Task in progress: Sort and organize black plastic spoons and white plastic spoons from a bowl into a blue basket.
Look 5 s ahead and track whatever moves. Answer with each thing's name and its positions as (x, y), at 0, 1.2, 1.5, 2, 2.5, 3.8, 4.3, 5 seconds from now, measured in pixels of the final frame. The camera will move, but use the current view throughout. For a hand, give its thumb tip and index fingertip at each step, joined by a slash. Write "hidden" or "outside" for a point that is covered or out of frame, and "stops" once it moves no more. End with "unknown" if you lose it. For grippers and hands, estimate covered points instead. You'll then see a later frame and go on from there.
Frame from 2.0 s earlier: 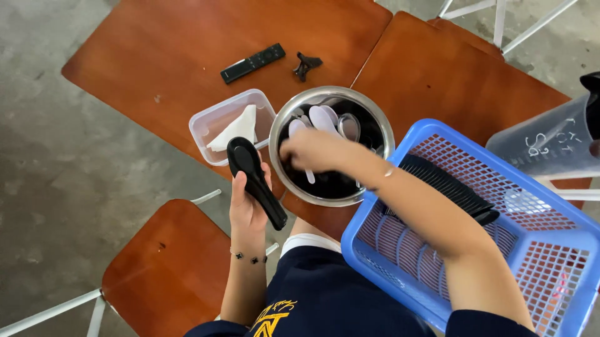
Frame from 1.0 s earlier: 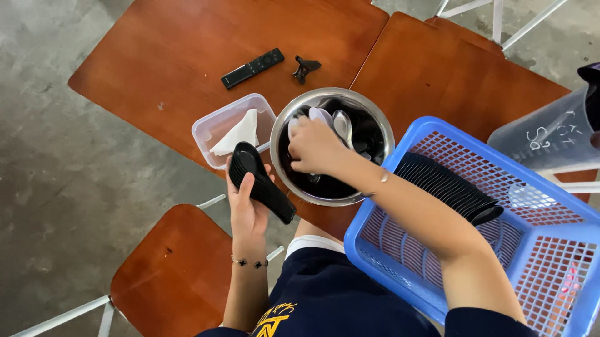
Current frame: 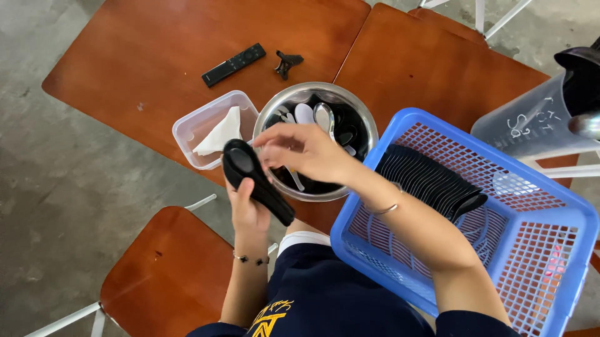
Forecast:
stack of black plastic spoons: (252, 178) (264, 168) (263, 167) (270, 164) (249, 163) (519, 179) (519, 224) (497, 234)
white plastic spoon: hidden (321, 127) (313, 131) (322, 125) (316, 106) stops
left hand: (250, 180)/(234, 154) (266, 168)/(232, 144) (264, 165)/(228, 144) (281, 166)/(239, 144) (253, 164)/(212, 148) (525, 182)/(504, 135) (519, 205)/(523, 191) (490, 228)/(506, 203)
right hand: (268, 156)/(257, 146) (326, 130)/(331, 124) (328, 124)/(324, 124) (334, 120)/(327, 117) (315, 168)/(304, 146) (554, 172)/(568, 155) (540, 222)/(552, 212) (499, 228)/(527, 219)

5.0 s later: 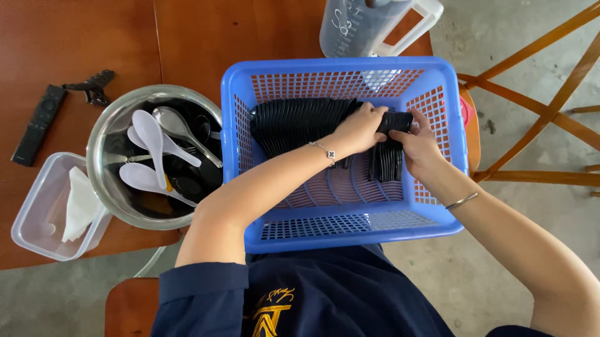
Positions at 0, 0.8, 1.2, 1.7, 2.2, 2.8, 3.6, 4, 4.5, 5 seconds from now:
stack of black plastic spoons: (389, 144) (366, 137) (365, 136) (364, 139) (360, 129) (370, 133) (289, 162) stops
white plastic spoon: (153, 143) (153, 143) (153, 143) (153, 143) (153, 143) (153, 143) (149, 132) (145, 125) (117, 135) (124, 150)
white plastic spoon: (164, 144) (164, 144) (164, 144) (164, 144) (164, 144) (164, 144) (161, 149) (160, 151) (159, 173) (119, 178)
left hand: (384, 140)/(383, 109) (343, 131)/(375, 97) (350, 176)/(383, 113) (353, 176)/(382, 111) (177, 176)/(143, 119) (111, 271)/(91, 262) (163, 144)/(128, 135) (148, 142)/(135, 136) (144, 163)/(117, 140) (99, 172)/(100, 152)
right hand: (392, 135)/(411, 109) (376, 130)/(380, 106) (377, 130)/(390, 105) (378, 127)/(393, 105) (378, 126)/(386, 107) (395, 115)/(392, 114) (180, 166)/(186, 161) (155, 175)/(146, 140) (113, 133)/(117, 128) (116, 134)/(120, 133)

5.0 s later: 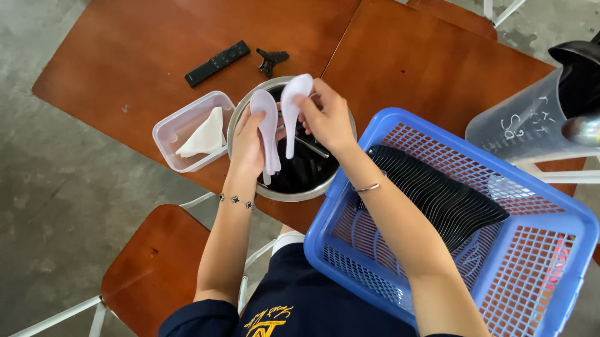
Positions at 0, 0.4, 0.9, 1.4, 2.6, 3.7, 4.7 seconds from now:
white plastic spoon: (292, 109) (288, 122) (288, 125) (287, 126) (280, 125) (257, 122) (255, 124)
white plastic spoon: (267, 124) (272, 128) (273, 130) (274, 132) (274, 131) (257, 126) (255, 128)
metal soup spoon: (309, 145) hidden hidden hidden hidden (280, 124) (285, 133)
left hand: (261, 112)/(268, 97) (259, 109)/(272, 99) (269, 114)/(275, 100) (272, 116)/(275, 101) (279, 118)/(278, 100) (254, 117)/(258, 101) (253, 111)/(257, 104)
right hand: (300, 94)/(300, 95) (290, 109)/(301, 117) (291, 112)/(302, 118) (289, 111)/(300, 117) (283, 111)/(295, 125) (287, 121)/(293, 121) (299, 175)/(304, 158)

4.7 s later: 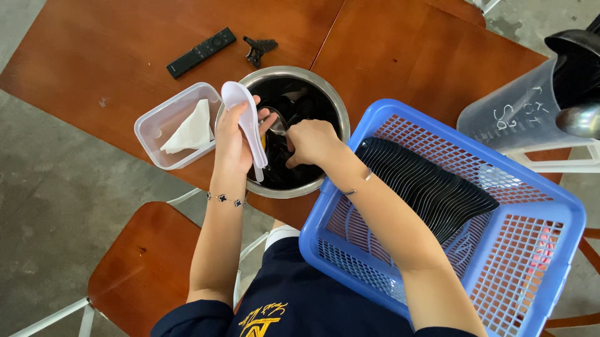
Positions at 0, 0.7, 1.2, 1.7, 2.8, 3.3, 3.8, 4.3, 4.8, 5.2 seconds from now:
white plastic spoon: (246, 117) (245, 118) (245, 118) (246, 119) (259, 145) (257, 138) stops
white plastic spoon: (246, 121) (245, 121) (245, 122) (251, 128) (271, 147) (271, 140) stops
white plastic spoon: (258, 170) (258, 170) (258, 170) (258, 160) (262, 156) hidden hidden hidden hidden hidden
bunch of black plastic spoons: hidden hidden hidden (291, 107) (286, 114) (265, 107) (220, 91) stops
metal soup spoon: (277, 125) (284, 116) stops
left hand: (243, 103)/(247, 95) (242, 103)/(246, 97) (243, 103)/(246, 97) (245, 107)/(230, 84) (276, 131)/(267, 109) (259, 118)/(255, 100) (236, 109)/(235, 94) stops
right hand: (292, 168)/(297, 151) (301, 185)/(306, 158) (299, 153)/(300, 142) (277, 106)/(281, 93) (274, 108)/(273, 98) (276, 114)/(270, 94) (278, 167)/(270, 153) (290, 175)/(283, 155) (308, 178)/(288, 153) (308, 175)/(289, 152)

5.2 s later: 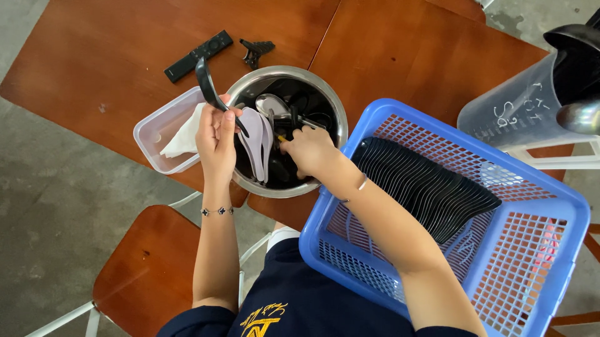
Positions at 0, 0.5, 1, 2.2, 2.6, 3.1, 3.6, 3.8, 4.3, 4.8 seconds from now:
bunch of black plastic spoons: (213, 94) (212, 92) (223, 95) (229, 138) (221, 152) (217, 151) (227, 144) (248, 142) (225, 150) (229, 148)
left hand: (229, 111)/(229, 98) (228, 111)/(228, 96) (244, 114)/(217, 87) (216, 122)/(208, 116) (204, 134)/(212, 126) (208, 140)/(190, 118) (246, 142)/(202, 117) (276, 147)/(239, 114) (236, 143)/(199, 118) (235, 143)/(205, 123)
right hand: (306, 174)/(286, 152) (286, 156)/(282, 153) (289, 99)/(301, 105) (271, 125)/(287, 127) (269, 159)/(286, 154) (286, 179)/(275, 161) (259, 126)/(264, 127) (261, 129)/(265, 131) (308, 166)/(303, 161) (281, 152)/(274, 142)

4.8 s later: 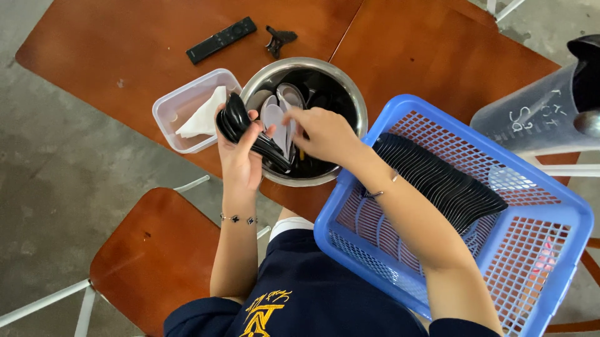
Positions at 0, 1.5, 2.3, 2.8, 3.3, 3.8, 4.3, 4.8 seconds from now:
bunch of black plastic spoons: (247, 132) (261, 136) (262, 137) (259, 141) (257, 137) stops
left hand: (255, 127)/(227, 105) (269, 122)/(244, 102) (269, 132)/(245, 104) (256, 129)/(234, 104) (252, 123)/(231, 101) (253, 122)/(234, 100) (242, 120)/(223, 96) (241, 120)/(225, 96)
right hand: (297, 142)/(292, 131) (310, 98)/(306, 94) (280, 128)/(274, 108) (322, 107)/(325, 98) (317, 139)/(312, 120) (332, 153)/(317, 137) (318, 159)/(310, 152) (290, 151)/(309, 144)

